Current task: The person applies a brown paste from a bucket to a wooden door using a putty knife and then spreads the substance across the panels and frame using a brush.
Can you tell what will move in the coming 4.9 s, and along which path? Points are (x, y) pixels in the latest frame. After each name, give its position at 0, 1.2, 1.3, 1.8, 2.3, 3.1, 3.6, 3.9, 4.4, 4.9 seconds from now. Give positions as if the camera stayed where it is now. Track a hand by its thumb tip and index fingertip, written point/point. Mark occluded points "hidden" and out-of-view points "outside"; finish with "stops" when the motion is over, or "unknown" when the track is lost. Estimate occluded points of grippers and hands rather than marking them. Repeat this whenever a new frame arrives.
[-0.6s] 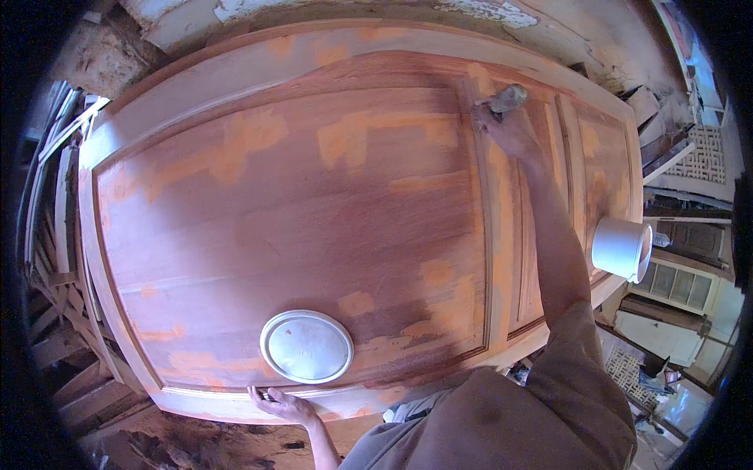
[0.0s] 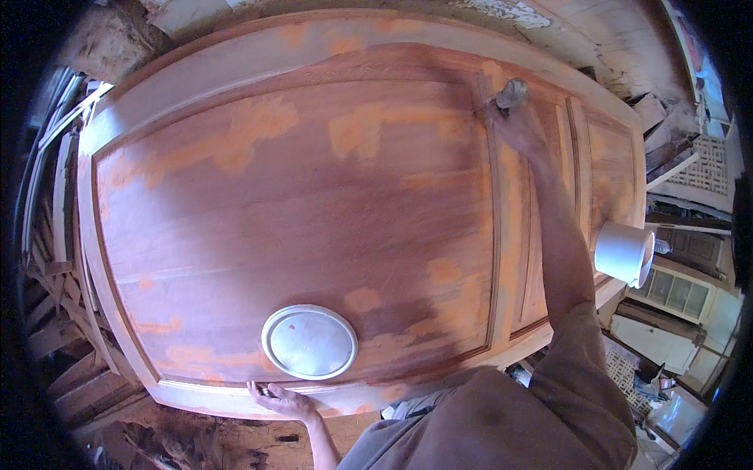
putty knife: (505, 99) (525, 116) (509, 107) (433, 120) (516, 92) (498, 93) (494, 96) (502, 96) (518, 115) (540, 181)
right hand: (488, 102)/(494, 106) (499, 113)/(496, 112) (489, 110)/(492, 110) (447, 112)/(449, 116) (484, 92)/(477, 96) (482, 99)/(491, 104) (481, 103)/(491, 107) (481, 101)/(483, 101) (507, 107)/(492, 105) (538, 169)/(521, 160)

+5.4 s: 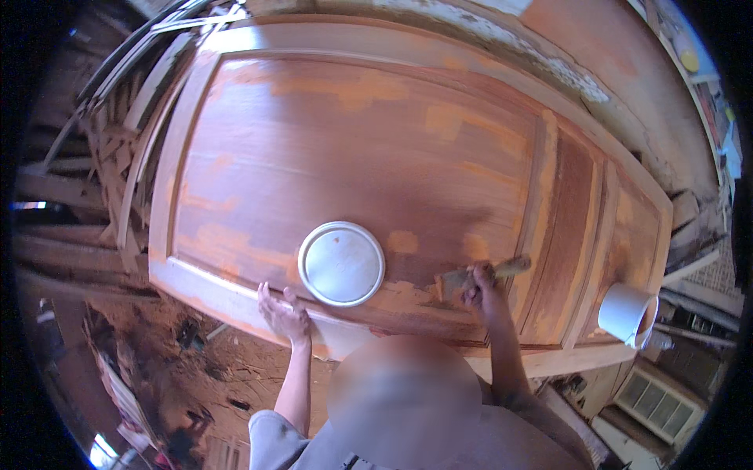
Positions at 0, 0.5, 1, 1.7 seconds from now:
putty knife: (484, 274) (516, 313) (513, 353) (535, 377)
left hand: (286, 289)/(264, 286) (292, 279)/(267, 277) (299, 308)/(279, 305) (421, 380)/(413, 372)
right hand: (481, 266)/(472, 270) (521, 308)/(510, 307) (513, 363)/(509, 331) (547, 373)/(542, 375)

